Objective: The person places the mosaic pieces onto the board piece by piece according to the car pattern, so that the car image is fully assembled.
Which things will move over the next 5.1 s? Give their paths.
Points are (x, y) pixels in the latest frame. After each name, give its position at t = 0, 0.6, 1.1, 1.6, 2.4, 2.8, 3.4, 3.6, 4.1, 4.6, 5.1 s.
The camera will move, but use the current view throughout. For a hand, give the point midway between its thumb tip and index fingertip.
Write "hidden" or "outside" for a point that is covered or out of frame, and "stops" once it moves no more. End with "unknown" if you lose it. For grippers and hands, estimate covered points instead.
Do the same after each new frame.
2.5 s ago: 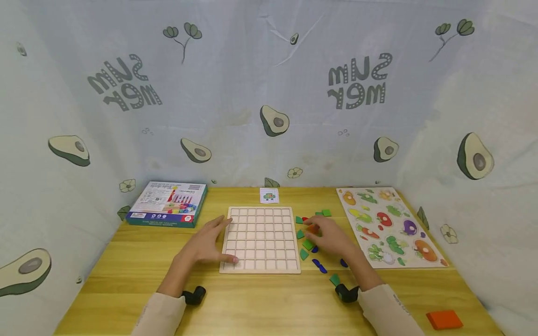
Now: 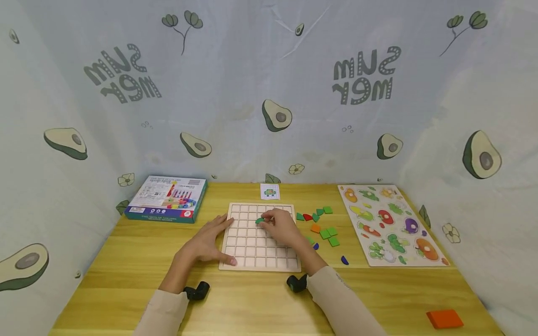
light green square piece: (332, 231) (332, 231) (332, 231) (332, 231) (332, 231) (332, 231) (330, 230) (330, 229) (318, 221) (289, 219) (266, 222)
right hand: (269, 222) (261, 223) (261, 224) (273, 221) (331, 221) (345, 228) (342, 233) (342, 233) (328, 224) (299, 220) (276, 224)

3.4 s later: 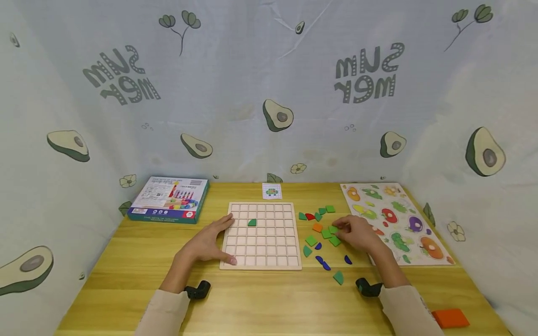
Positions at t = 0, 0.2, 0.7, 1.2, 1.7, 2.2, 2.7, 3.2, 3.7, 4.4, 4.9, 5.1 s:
light green square piece: (333, 230) (332, 228) (320, 221) (291, 218) (268, 222) (261, 221) stops
right hand: (345, 232) (344, 232) (331, 224) (301, 220) (278, 224) (271, 223) (270, 224) (273, 220) (295, 214) (315, 215) stops

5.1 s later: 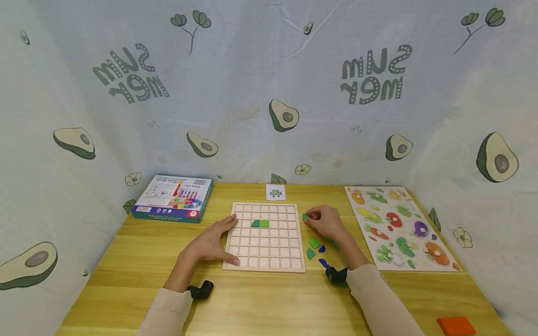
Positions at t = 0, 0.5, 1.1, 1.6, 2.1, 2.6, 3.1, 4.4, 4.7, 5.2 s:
dark green quarter-circle piece: (305, 217) (299, 218) (283, 221) (276, 222) stops
dark green quarter-circle piece: (322, 218) (322, 218) (322, 218) (322, 218) (322, 218) (322, 218) (322, 218) (322, 218) (319, 219) (308, 218)
right hand: (316, 219) (309, 221) (293, 224) (285, 224) (281, 225) (282, 226) (287, 222) (332, 219) (331, 220) (320, 220)

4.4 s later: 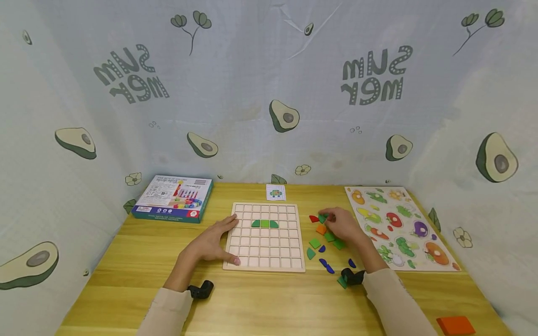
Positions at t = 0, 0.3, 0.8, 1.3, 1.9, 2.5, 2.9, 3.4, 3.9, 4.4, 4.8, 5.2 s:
dark green quarter-circle piece: (322, 218) (320, 219) (308, 218) (280, 223) (256, 227) (245, 231) stops
right hand: (332, 219) (331, 221) (320, 220) (292, 225) (268, 230) (256, 232) (256, 232) (263, 229) (294, 220) (331, 212) (345, 213) (345, 217)

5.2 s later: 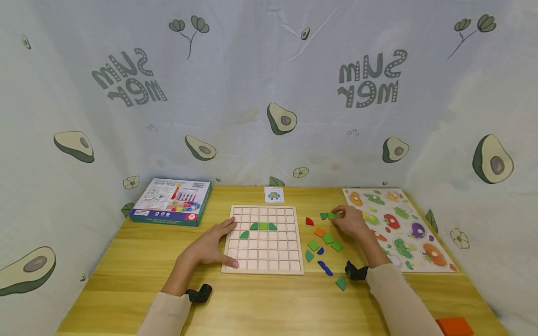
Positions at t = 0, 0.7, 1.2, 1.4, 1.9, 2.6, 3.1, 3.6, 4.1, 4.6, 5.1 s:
light green square piece: (332, 216) (324, 217) (303, 221) (295, 224) (274, 229) (258, 233) (253, 234) stops
right hand: (343, 218) (335, 220) (314, 224) (306, 228) (283, 233) (267, 235) (262, 236) (265, 234) (291, 230) (320, 226) (329, 233)

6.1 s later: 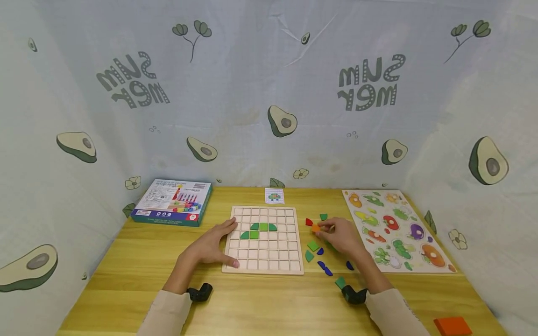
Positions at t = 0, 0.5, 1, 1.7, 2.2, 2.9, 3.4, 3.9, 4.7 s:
orange square piece: (315, 229) (297, 227) (278, 232) (266, 236) stops
right hand: (328, 231) (308, 230) (288, 235) (276, 238) (274, 237) (280, 232) (306, 227) (319, 225) (319, 226)

